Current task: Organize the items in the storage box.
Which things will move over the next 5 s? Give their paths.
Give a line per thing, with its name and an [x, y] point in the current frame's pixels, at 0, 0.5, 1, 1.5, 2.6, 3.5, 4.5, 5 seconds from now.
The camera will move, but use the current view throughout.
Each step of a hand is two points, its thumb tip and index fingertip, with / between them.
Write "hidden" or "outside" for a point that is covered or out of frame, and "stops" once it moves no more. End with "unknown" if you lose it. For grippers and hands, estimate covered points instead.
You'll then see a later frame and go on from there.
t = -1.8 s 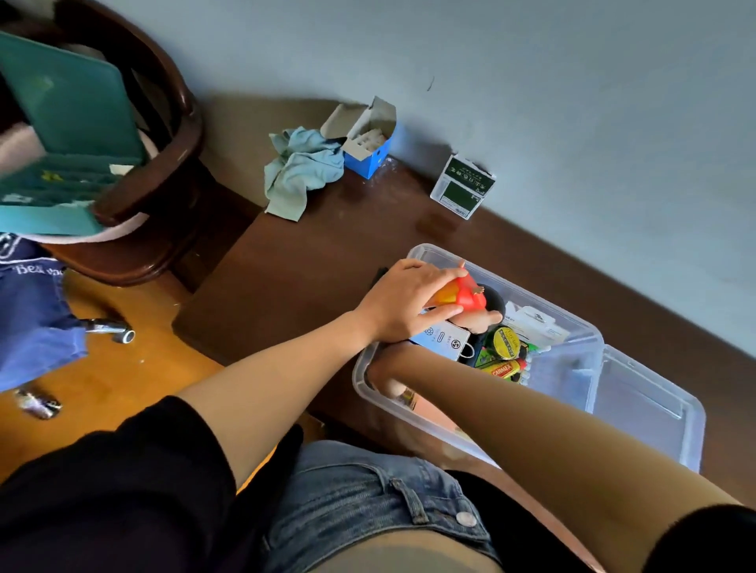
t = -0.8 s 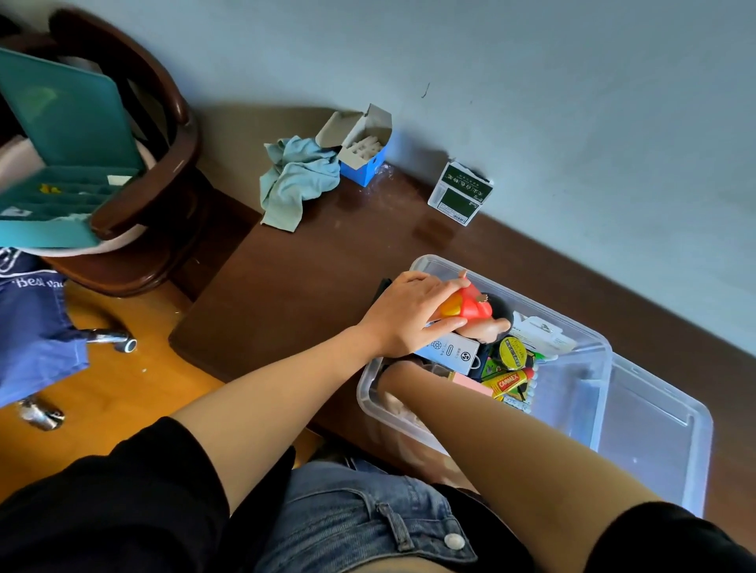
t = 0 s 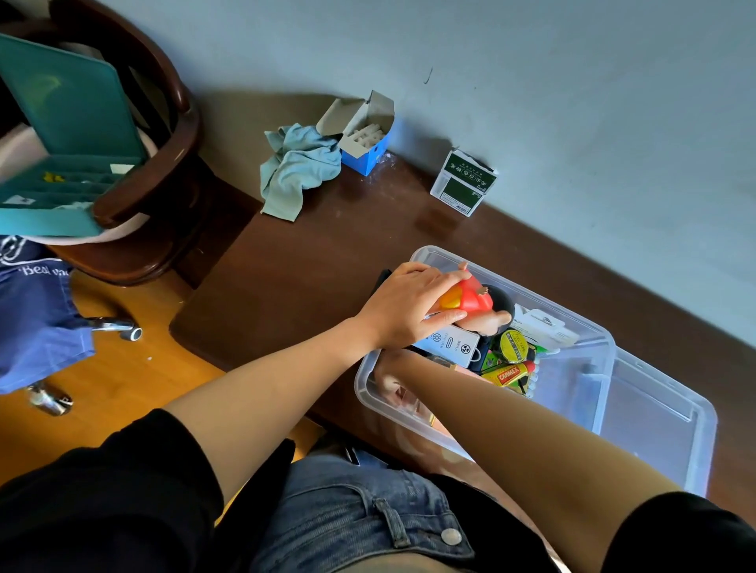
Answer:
cartoon boy figurine in red shirt: [471, 299] [472, 301] [476, 301] [478, 301] [477, 302] [462, 294] [408, 383] [408, 383]
left hand: [459, 310]/[463, 273] [458, 309]/[464, 274] [462, 310]/[467, 274] [464, 311]/[465, 274] [463, 311]/[464, 275] [445, 291]/[455, 280] [417, 300]/[432, 302] [402, 294]/[413, 280]

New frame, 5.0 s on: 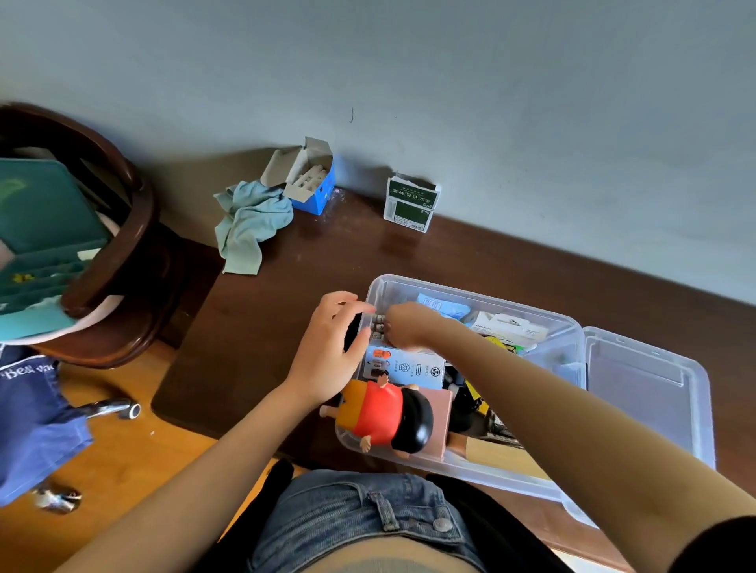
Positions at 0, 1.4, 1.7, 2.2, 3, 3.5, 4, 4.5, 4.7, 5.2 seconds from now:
green panda puzzle cube: [484, 372] [484, 372] [484, 372] [484, 372] [484, 372] [484, 372] [484, 372] [479, 365] [499, 384] [479, 438]
black tape roll with yellow label: [498, 359] [498, 359] [498, 359] [498, 359] [498, 359] [498, 359] [498, 359] [486, 353] [508, 359] [475, 440]
yellow lip balm tube with red cap: [497, 398] [497, 398] [497, 398] [497, 398] [497, 398] [497, 398] [497, 409] [477, 412] [477, 412] hidden
small white battery: [378, 324] hidden hidden [405, 326] [510, 401] [507, 406] hidden hidden hidden hidden
left hand: [364, 327]/[372, 311] [374, 332]/[376, 294] [374, 330]/[378, 292] [375, 330]/[382, 296] [373, 327]/[388, 306] [372, 328]/[388, 305] [373, 326]/[387, 305] [374, 331]/[388, 309] [378, 330]/[387, 309] [393, 327]/[405, 313]
right hand: [392, 330]/[398, 337] [396, 340]/[392, 339] [387, 329]/[388, 331] [415, 319]/[407, 320] [518, 402]/[507, 404] [534, 399]/[530, 410] [468, 380]/[483, 380] [484, 339]/[489, 360] [502, 348]/[495, 365] [459, 420]/[459, 392]

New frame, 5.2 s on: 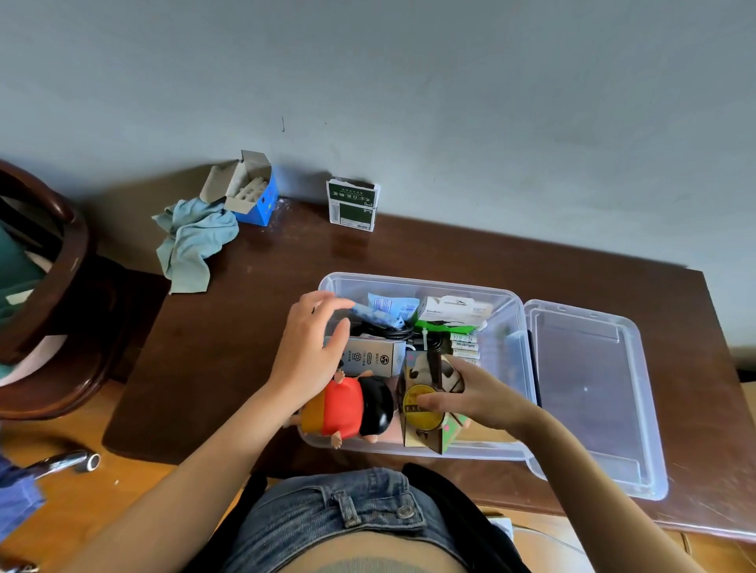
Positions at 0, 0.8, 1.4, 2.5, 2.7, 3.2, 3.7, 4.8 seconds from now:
light blue Q88 box: [372, 357] [382, 356] [391, 310] [427, 287] [440, 287] [449, 307] [463, 310] [443, 331]
green panda puzzle cube: [430, 408] [430, 400] [442, 384] [412, 378] [414, 375] [412, 385] stops
black tape roll with yellow label: [422, 406] [409, 404] [459, 378] [424, 345] [423, 345] hidden hidden hidden
left hand: [343, 319]/[353, 305] [373, 371]/[394, 333] [394, 314]/[394, 286] [422, 304]/[414, 263] [434, 302]/[426, 263] [434, 322]/[433, 283] [450, 322]/[448, 291] [430, 341]/[432, 313]
right hand: [413, 396]/[413, 372] [428, 354]/[419, 354] [460, 353]/[450, 357] [428, 354]/[433, 340] [425, 355]/[436, 342] [421, 345]/[414, 339] [415, 357]/[406, 356] [414, 362]/[404, 374]

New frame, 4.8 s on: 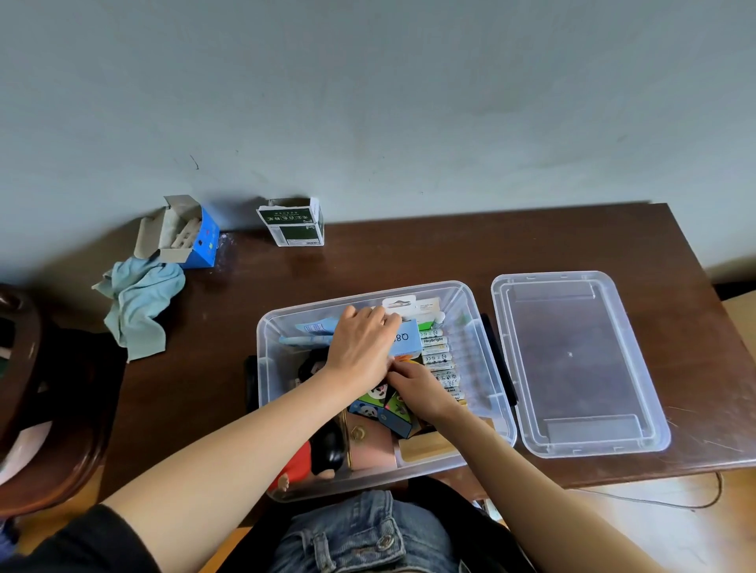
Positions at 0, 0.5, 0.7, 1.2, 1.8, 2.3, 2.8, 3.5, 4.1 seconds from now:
left hand: [396, 350]/[393, 320] [407, 346]/[396, 318] [399, 349]/[397, 318] [398, 344]/[390, 316] [354, 342]/[355, 335] [324, 333]/[343, 332] [273, 349]/[256, 343] stops
right hand: [386, 375]/[379, 389] [382, 371]/[373, 370] [382, 373]/[387, 373] [383, 371]/[405, 369] [397, 338]/[420, 337] [402, 341]/[429, 359] [309, 350]/[295, 360] [291, 389]/[293, 367] [293, 390]/[295, 373]

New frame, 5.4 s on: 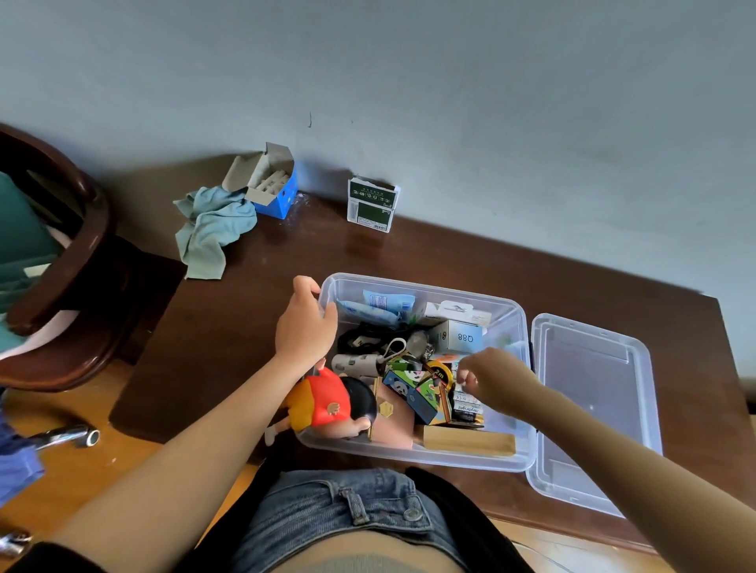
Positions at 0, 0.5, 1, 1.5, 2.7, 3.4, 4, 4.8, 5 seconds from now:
coiled black cable: [365, 341] [345, 340] [335, 336] [342, 326] [357, 346] [357, 357] [362, 362] stops
left hand: [326, 299]/[316, 292] [331, 303]/[318, 291] [332, 305]/[318, 292] [333, 304]/[318, 291] [360, 353]/[375, 341] [354, 349]/[364, 355] [369, 341]/[381, 327] [362, 320]/[364, 317] [360, 320]/[365, 315]
right hand: [463, 378]/[458, 378] [360, 344]/[362, 340] [346, 336]/[358, 337] [373, 327]/[368, 339] [364, 374]/[361, 362] [372, 322]/[378, 309] [411, 330]/[397, 337] [396, 334]/[395, 334] [397, 337]/[395, 336]

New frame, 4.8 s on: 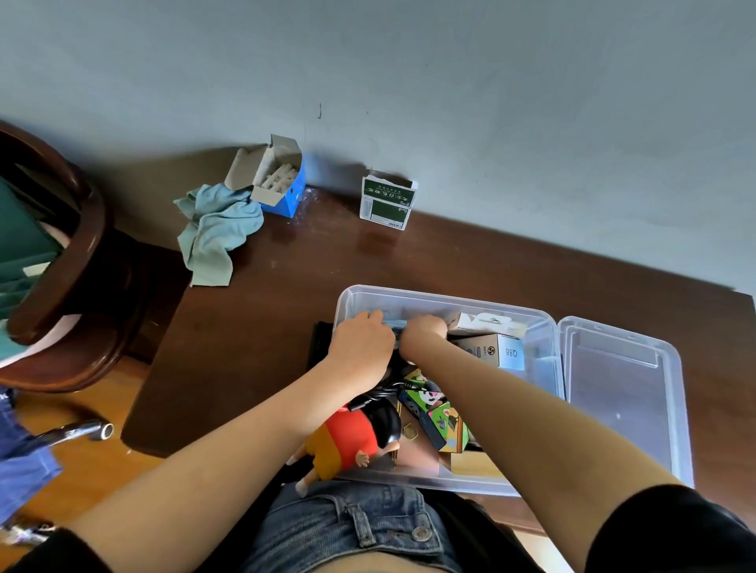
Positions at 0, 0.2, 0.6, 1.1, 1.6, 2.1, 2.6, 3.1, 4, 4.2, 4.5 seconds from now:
coiled black cable: [387, 380] [384, 384] [391, 382] [393, 381] [388, 383] [390, 381] [381, 380] [376, 383] [368, 388] stops
light blue packet: [396, 324] [394, 323] [397, 323] [397, 325] [398, 328] [399, 328] [402, 331] [360, 342] hidden hidden hidden
small clear item: hidden hidden hidden hidden hidden hidden [452, 333] [529, 378] hidden hidden hidden
left hand: [382, 336]/[383, 330] [380, 336]/[384, 328] [381, 334]/[386, 328] [383, 335]/[384, 329] [385, 336]/[388, 329] [390, 332]/[391, 326] [394, 333]/[401, 328] [453, 340]/[466, 339] [405, 359]/[397, 367] [406, 354]/[401, 358] [452, 325]/[459, 330]
right hand: [415, 343]/[413, 341] [416, 346]/[413, 343] [422, 356]/[421, 354] [423, 357]/[419, 356] [418, 343]/[415, 342] [413, 344]/[414, 338] [455, 338]/[469, 337] [523, 374]/[525, 367] [504, 383]/[504, 343] [497, 380]/[493, 338] [482, 375]/[469, 333]

